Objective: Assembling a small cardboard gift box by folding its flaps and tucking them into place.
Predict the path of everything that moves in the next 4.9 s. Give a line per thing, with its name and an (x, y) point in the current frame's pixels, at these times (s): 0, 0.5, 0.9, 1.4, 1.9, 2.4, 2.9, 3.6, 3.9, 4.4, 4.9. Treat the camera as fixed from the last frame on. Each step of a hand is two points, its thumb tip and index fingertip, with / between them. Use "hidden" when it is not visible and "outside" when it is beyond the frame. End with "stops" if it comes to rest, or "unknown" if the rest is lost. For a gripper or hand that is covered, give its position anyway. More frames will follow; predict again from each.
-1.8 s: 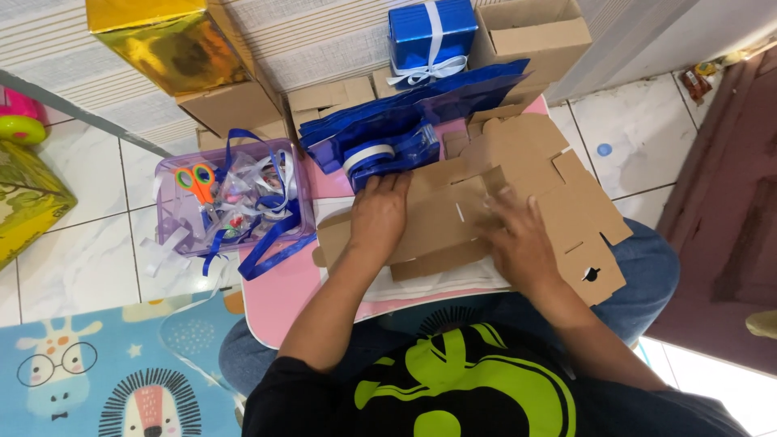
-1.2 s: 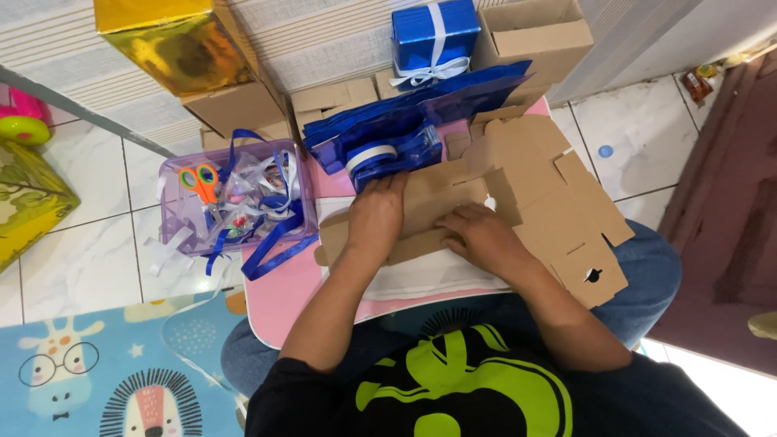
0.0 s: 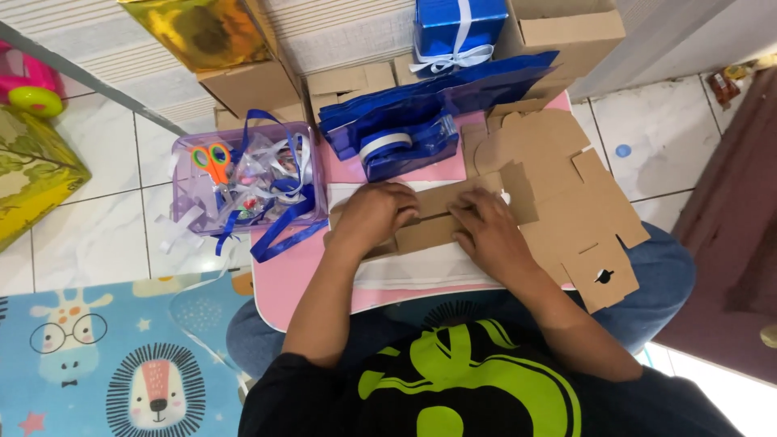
left hand: (413, 214)/(418, 207) (412, 214)/(412, 198) (401, 200)/(405, 187) (396, 200)/(398, 187) (396, 209)/(407, 180) (405, 265)/(419, 175) (407, 236)/(415, 176) (399, 227)/(408, 169) stops
right hand: (455, 236)/(451, 210) (459, 240)/(459, 228) (465, 237)/(466, 231) (490, 237)/(491, 200) (482, 241)/(485, 186) (482, 235)/(483, 189) (479, 234)/(477, 190) (479, 232)/(489, 158) (484, 226)/(483, 156) (477, 227)/(474, 172) (476, 229)/(483, 169)

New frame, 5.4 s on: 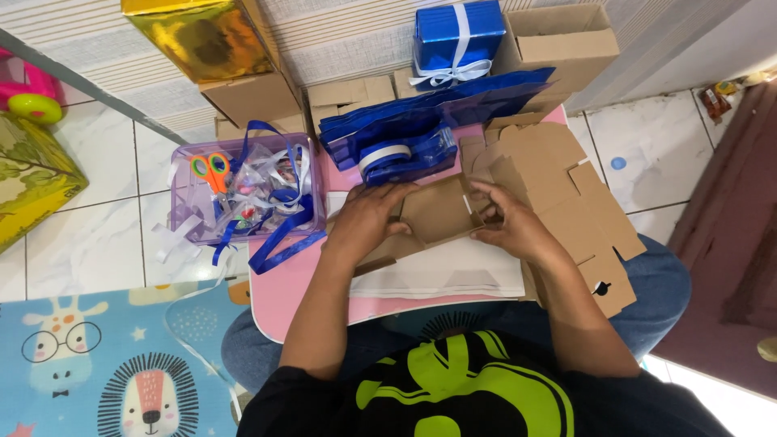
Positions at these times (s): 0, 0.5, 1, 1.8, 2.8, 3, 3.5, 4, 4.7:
left hand: (409, 232)/(419, 184) (406, 229)/(417, 186) (410, 227)/(418, 186) (407, 219)/(414, 188) (403, 251)/(412, 188) (405, 237)/(411, 188) (404, 228)/(409, 191) stops
right hand: (470, 239)/(469, 184) (471, 237)/(469, 186) (475, 239)/(474, 182) (495, 231)/(492, 202) (481, 240)/(481, 217) (477, 237)/(475, 212) (477, 237)/(488, 161) (473, 236)/(474, 171) (494, 229)/(541, 169)

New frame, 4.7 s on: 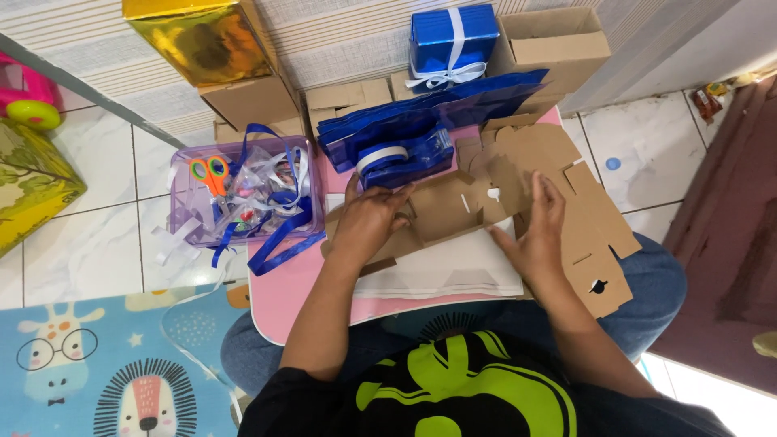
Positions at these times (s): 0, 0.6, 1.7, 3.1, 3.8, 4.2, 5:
small brown cardboard folding box: (437, 210) (437, 213) (430, 216) (434, 218) (449, 186) (450, 212) (442, 202)
left hand: (404, 225)/(409, 190) (406, 231)/(413, 187) (406, 230)/(413, 187) (410, 232)/(415, 193) (466, 285)/(414, 221) (419, 256)/(429, 199) (413, 240)/(410, 196)
right hand: (491, 230)/(536, 170) (502, 213)/(525, 179) (460, 219)/(461, 200) (478, 221)/(478, 170) (479, 245)/(523, 216) (465, 281)/(486, 238) (464, 256)/(471, 191)

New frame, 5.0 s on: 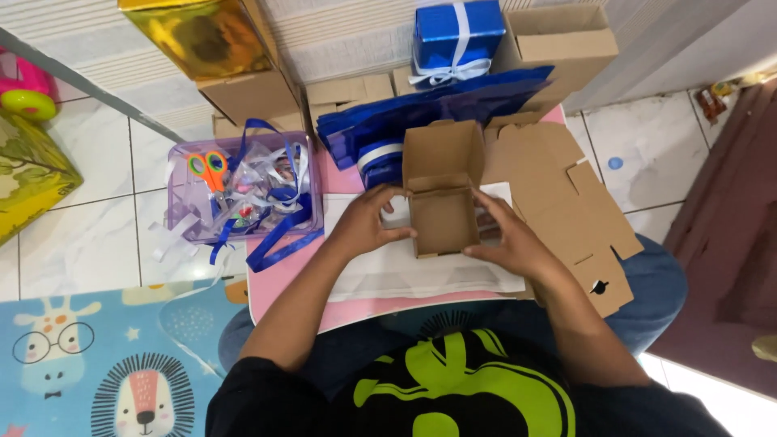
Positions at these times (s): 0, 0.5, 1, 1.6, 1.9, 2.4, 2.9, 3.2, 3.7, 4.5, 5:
right hand: (463, 255)/(471, 189) (461, 252)/(468, 189) (472, 215)/(487, 172) (469, 218)/(467, 195) (472, 218)/(471, 191) (468, 220)/(473, 189) (468, 217)/(471, 190) (469, 216)/(471, 196) (469, 218)/(475, 193) (470, 204)/(472, 192) (476, 203)/(481, 205)

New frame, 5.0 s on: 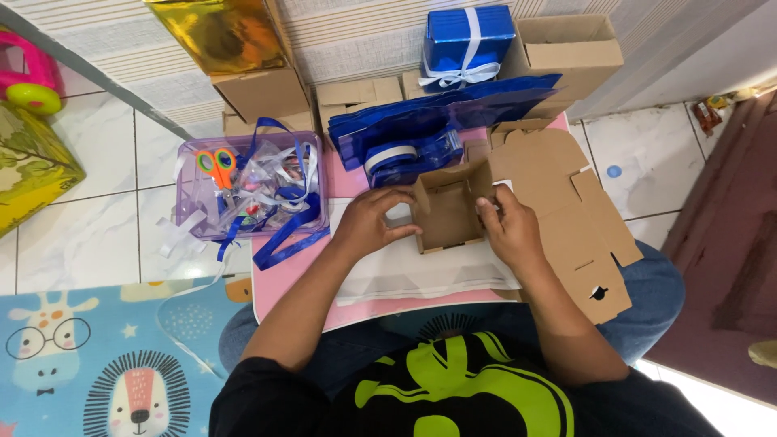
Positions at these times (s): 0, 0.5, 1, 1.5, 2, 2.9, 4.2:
small brown cardboard folding box: (452, 209) (450, 215) (448, 213) (436, 210) (426, 211) (430, 216) (460, 192)
left hand: (419, 231)/(413, 204) (419, 231)/(412, 203) (414, 229)/(406, 180) (412, 226)/(403, 176) (396, 209)/(398, 201) (402, 202)/(397, 199) (369, 207)/(395, 172)
right hand: (481, 203)/(486, 206) (474, 210)/(480, 213) (483, 207)/(490, 202) (513, 221)/(495, 174) (335, 167)/(311, 163) (250, 154)/(257, 157) (423, 206)/(418, 193)

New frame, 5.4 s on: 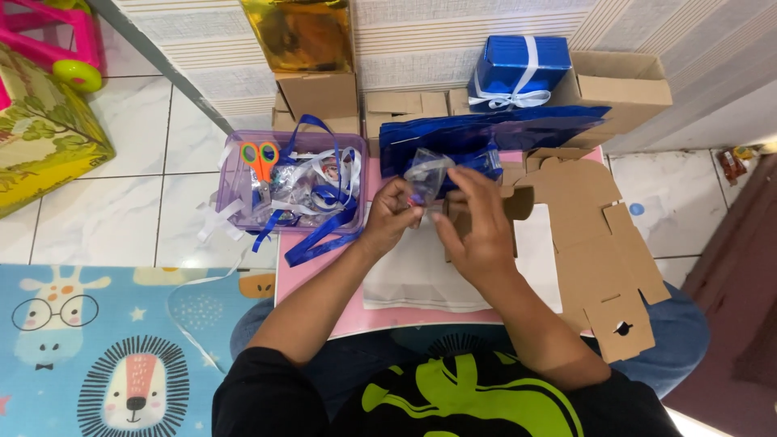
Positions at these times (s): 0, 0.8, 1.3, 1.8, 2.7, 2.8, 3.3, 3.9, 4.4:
small brown cardboard folding box: (507, 215) (507, 215) (507, 215) (487, 219) (494, 205) (493, 204) (494, 206) (490, 207) (491, 191)
small clear packet with colourful trinket: (425, 180) (427, 194) (428, 206) (499, 240) (463, 224) (463, 225) (460, 224) (461, 222) hidden
left hand: (424, 210)/(413, 197) (419, 211)/(419, 205) (423, 223)/(422, 210) (456, 235)/(452, 205) (460, 252)/(457, 186) (458, 254)/(457, 187) (458, 257)/(458, 188) (457, 256)/(455, 187) (447, 230)/(438, 181)
right hand: (437, 210)/(450, 170) (438, 212)/(436, 194) (448, 214)/(433, 204) (509, 232)/(515, 226) (466, 234)/(469, 210) (465, 235)/(467, 208) (469, 236)/(468, 213) (484, 237)/(472, 225) (392, 222)/(381, 218)

